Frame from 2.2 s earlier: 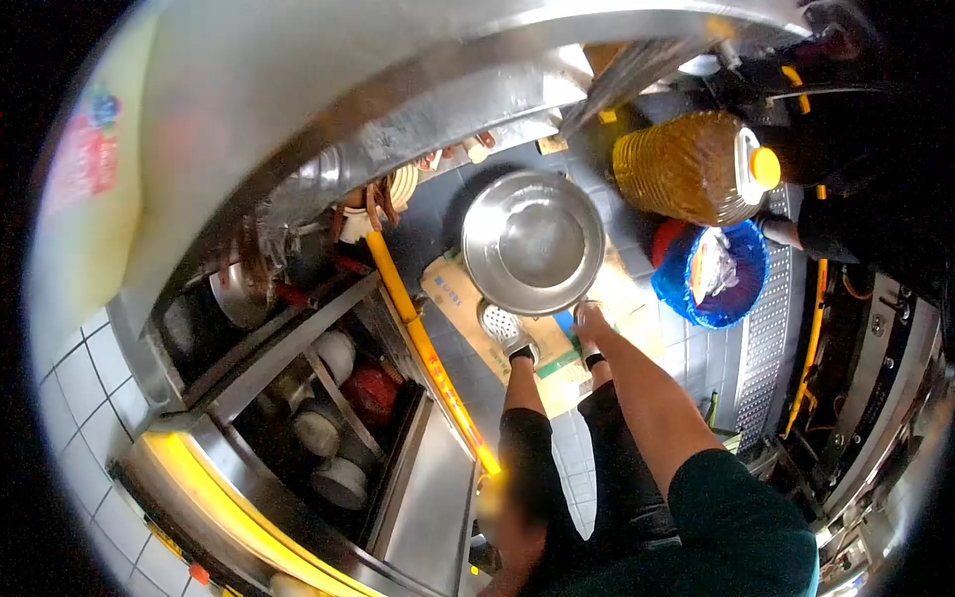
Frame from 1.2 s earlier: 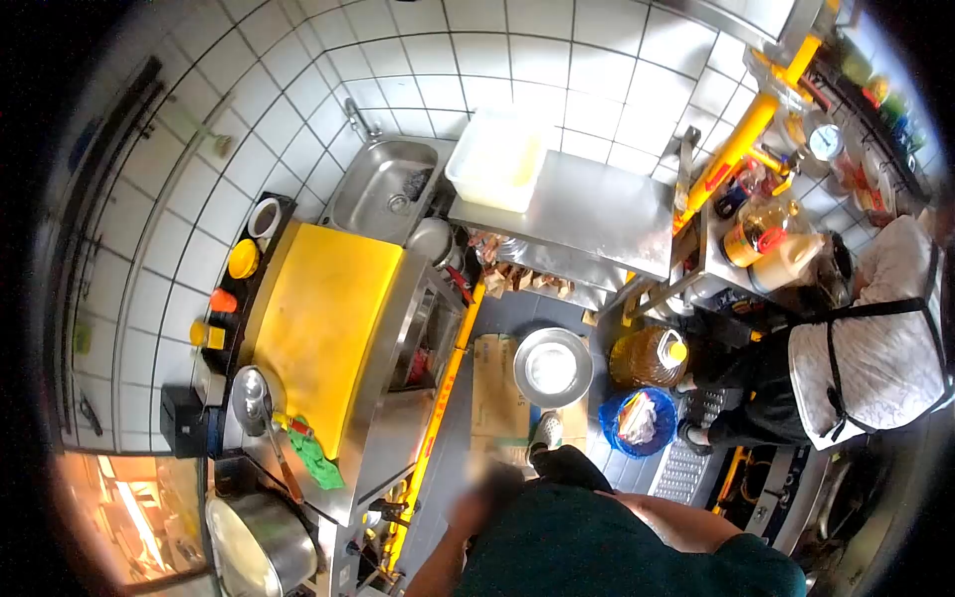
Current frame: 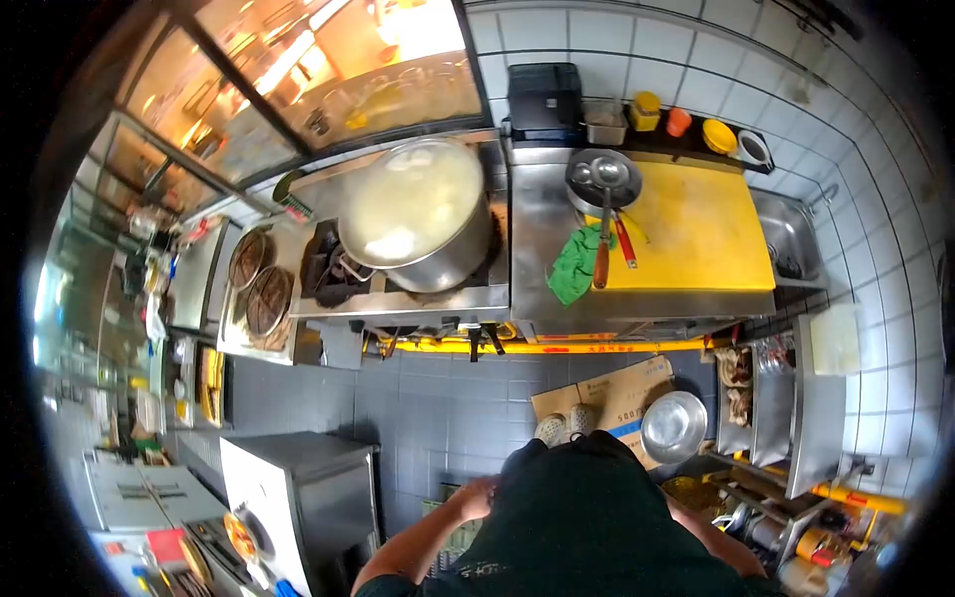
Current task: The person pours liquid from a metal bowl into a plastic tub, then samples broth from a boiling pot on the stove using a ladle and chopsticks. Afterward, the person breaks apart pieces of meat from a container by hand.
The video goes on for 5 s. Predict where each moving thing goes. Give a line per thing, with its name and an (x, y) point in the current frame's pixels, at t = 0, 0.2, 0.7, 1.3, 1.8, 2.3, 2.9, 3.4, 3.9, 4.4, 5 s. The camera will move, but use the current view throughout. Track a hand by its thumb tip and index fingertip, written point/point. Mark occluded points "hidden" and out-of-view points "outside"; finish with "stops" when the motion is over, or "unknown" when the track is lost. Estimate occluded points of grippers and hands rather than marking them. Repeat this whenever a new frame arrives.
left hand: (498, 501)/(502, 478) (509, 533)/(512, 495) (527, 542)/(524, 510) (421, 539)/(428, 529) (403, 535)/(409, 528) (395, 504)/(400, 500) (393, 489)/(397, 486) (383, 493)/(387, 489) (377, 492)/(381, 488) stops
right hand: (645, 489)/(636, 491) (648, 477)/(641, 479) (627, 470)/(620, 467) (542, 484)/(547, 480) (508, 483)/(518, 477) (487, 433)/(494, 438) (485, 425)/(494, 428) (478, 425)/(483, 428) stops

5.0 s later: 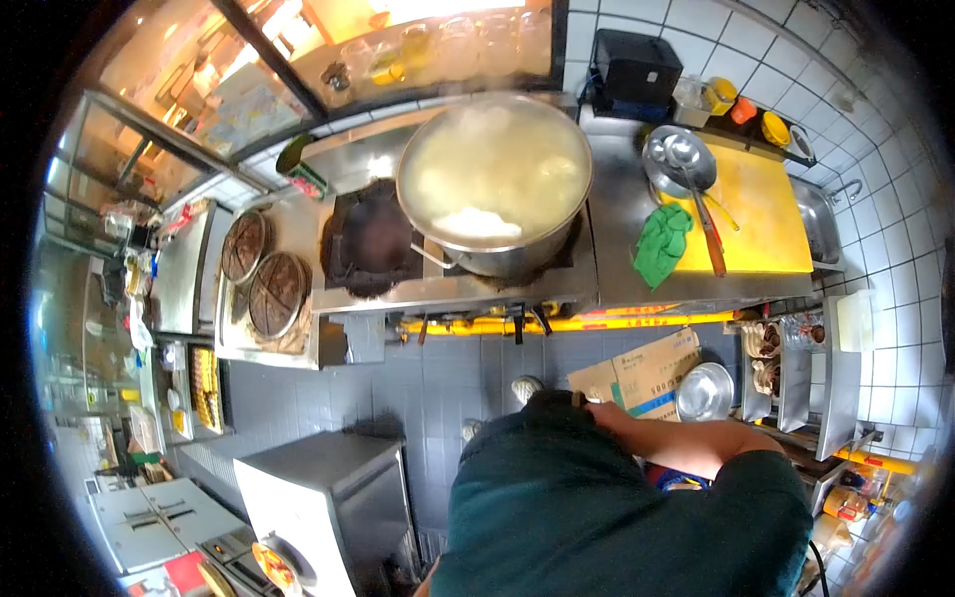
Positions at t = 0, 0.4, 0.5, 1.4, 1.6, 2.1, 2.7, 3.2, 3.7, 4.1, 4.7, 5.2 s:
wire mesh skimmer: (283, 521) (283, 521) (283, 521) (283, 521) (283, 521) (283, 521) (287, 522) (291, 520) (252, 472) (572, 454) (813, 371) (880, 202)
left hand: (470, 508)/(463, 497) (480, 531)/(470, 517) (485, 536)/(474, 519) (496, 556)/(477, 535) (483, 555)/(465, 532) (420, 545)/(411, 530) (263, 525)/(268, 532) (258, 516)/(264, 519) (208, 470)/(213, 462) (575, 482)/(577, 483) (718, 411)/(730, 396) (684, 318)/(686, 313)
right hand: (581, 420)/(582, 421) (536, 344)/(536, 347) (529, 327)/(527, 332) (513, 307)/(509, 309) (510, 311)/(507, 313) (523, 362)/(526, 362) (405, 402)/(408, 393) (421, 423)/(432, 417) (481, 454)/(482, 441) (592, 514)/(612, 477) (822, 366)/(838, 359) (886, 205)/(898, 196)

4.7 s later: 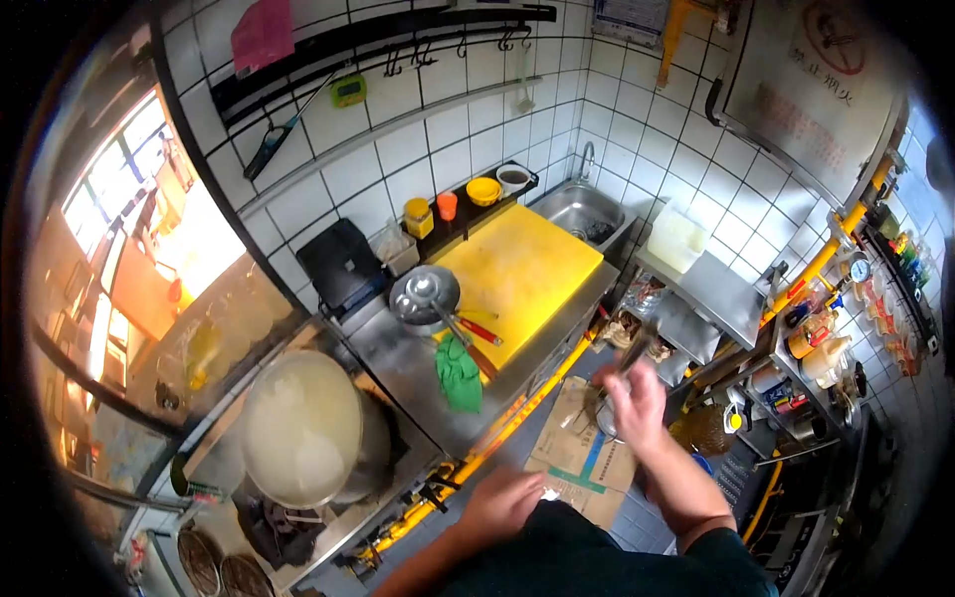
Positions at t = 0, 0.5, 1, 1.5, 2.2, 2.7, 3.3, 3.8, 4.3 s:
wire mesh skimmer: (621, 373) (588, 161) (542, 72) (532, 71) (532, 76) (523, 90) (513, 124) stops
left hand: (541, 494)/(541, 478) (481, 443)/(482, 435) (525, 390)/(516, 392) (532, 385)/(525, 378) (547, 376)/(539, 375) (539, 401)/(534, 401) (546, 450)/(541, 450) (556, 562)/(550, 561) outside
right hand: (605, 381)/(616, 361) (588, 167)/(592, 144) (553, 78)/(548, 63) (542, 79)/(538, 65) (543, 86)/(541, 67) (522, 103)/(528, 79) (523, 195)/(521, 169) (570, 428)/(577, 436) (517, 514)/(508, 496)

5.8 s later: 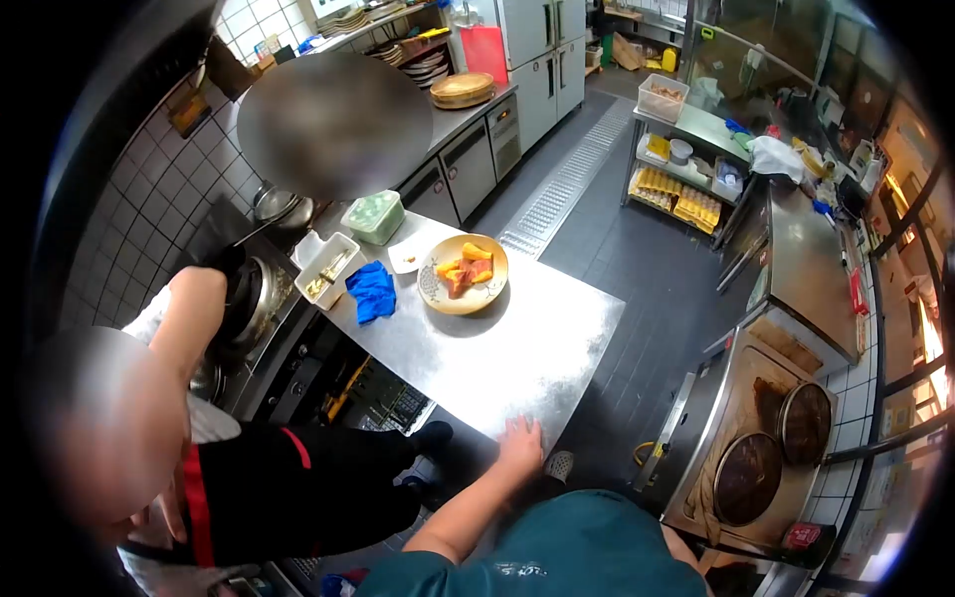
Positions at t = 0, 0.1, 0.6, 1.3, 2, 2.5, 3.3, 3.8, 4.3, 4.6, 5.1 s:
left hand: (537, 449)/(535, 424) (541, 437)/(530, 411) (579, 398)/(549, 377) (613, 287)/(599, 294) (644, 122)/(634, 120) (662, 92)/(654, 95) (640, 79)/(637, 80) (638, 79)/(632, 81) (632, 83)/(635, 93) (634, 79)/(637, 89) (641, 54)/(641, 64)
right hand: (636, 525)/(638, 519) (648, 512)/(653, 504) (705, 360)/(706, 361) (726, 260)/(727, 265) (697, 127)/(700, 125) (694, 85)/(694, 81) (692, 91)/(692, 93) (690, 97)/(692, 102) (693, 94)/(687, 102) (692, 93)/(685, 100) (692, 70)/(686, 77)

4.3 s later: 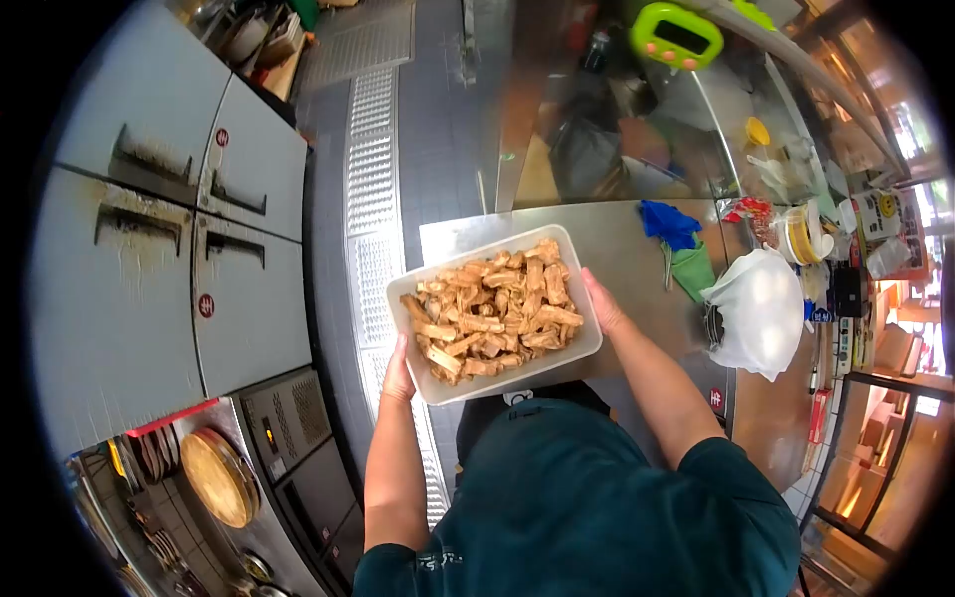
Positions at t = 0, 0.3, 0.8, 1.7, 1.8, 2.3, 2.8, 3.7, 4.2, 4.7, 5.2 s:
white plastic tub of meat: (494, 313) (492, 314) (480, 310) (543, 311) (542, 314) (547, 323) (534, 326) (543, 324) (525, 324) (538, 322) (555, 330)
left hand: (402, 335)/(418, 325) (402, 334)/(417, 319) (376, 334)/(390, 298) (439, 336)/(452, 306) (436, 339)/(449, 302) (443, 359)/(443, 310) (433, 363)/(446, 334) (444, 368)/(444, 307) (426, 341)/(437, 304) (453, 319)/(468, 304) (461, 315)/(475, 300)
right hand: (583, 269)/(563, 273) (580, 265)/(555, 270) (594, 266)/(560, 253) (664, 283)/(627, 269) (667, 290)/(627, 274) (678, 304)/(635, 279) (663, 305)/(629, 283) (665, 295)/(633, 264) (632, 300)/(622, 273) (626, 298)/(602, 289) (678, 313)/(651, 307)

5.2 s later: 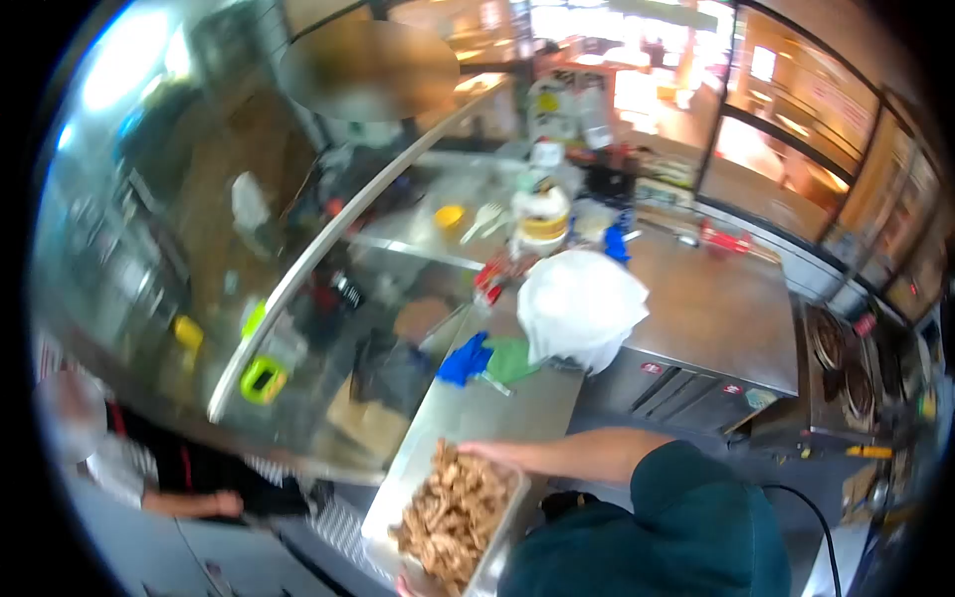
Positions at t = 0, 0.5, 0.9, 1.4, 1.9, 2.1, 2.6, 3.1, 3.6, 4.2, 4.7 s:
white plastic tub of meat: (446, 519) (447, 524) (432, 519) (428, 520) (423, 502) (416, 507) stops
small piece of cooked meat: hidden hidden hidden hidden hidden hidden (410, 495) (406, 500) (413, 541) (421, 542) (415, 533)
left hand: (395, 563)/(406, 545) (411, 575)/(421, 561) (394, 579)/(404, 559) (395, 580)/(400, 563) (382, 554)/(391, 545) (388, 565)/(386, 564) outside/(428, 594) outside (418, 546)/(405, 539) stops
right hand: (462, 445)/(467, 449) (465, 449)/(460, 462) (452, 445)/(449, 453) (444, 443)/(435, 447) (439, 428)/(437, 440) (440, 429)/(439, 421) (422, 503)/(412, 504) (401, 505)/(400, 500) (420, 536)/(415, 531) stops

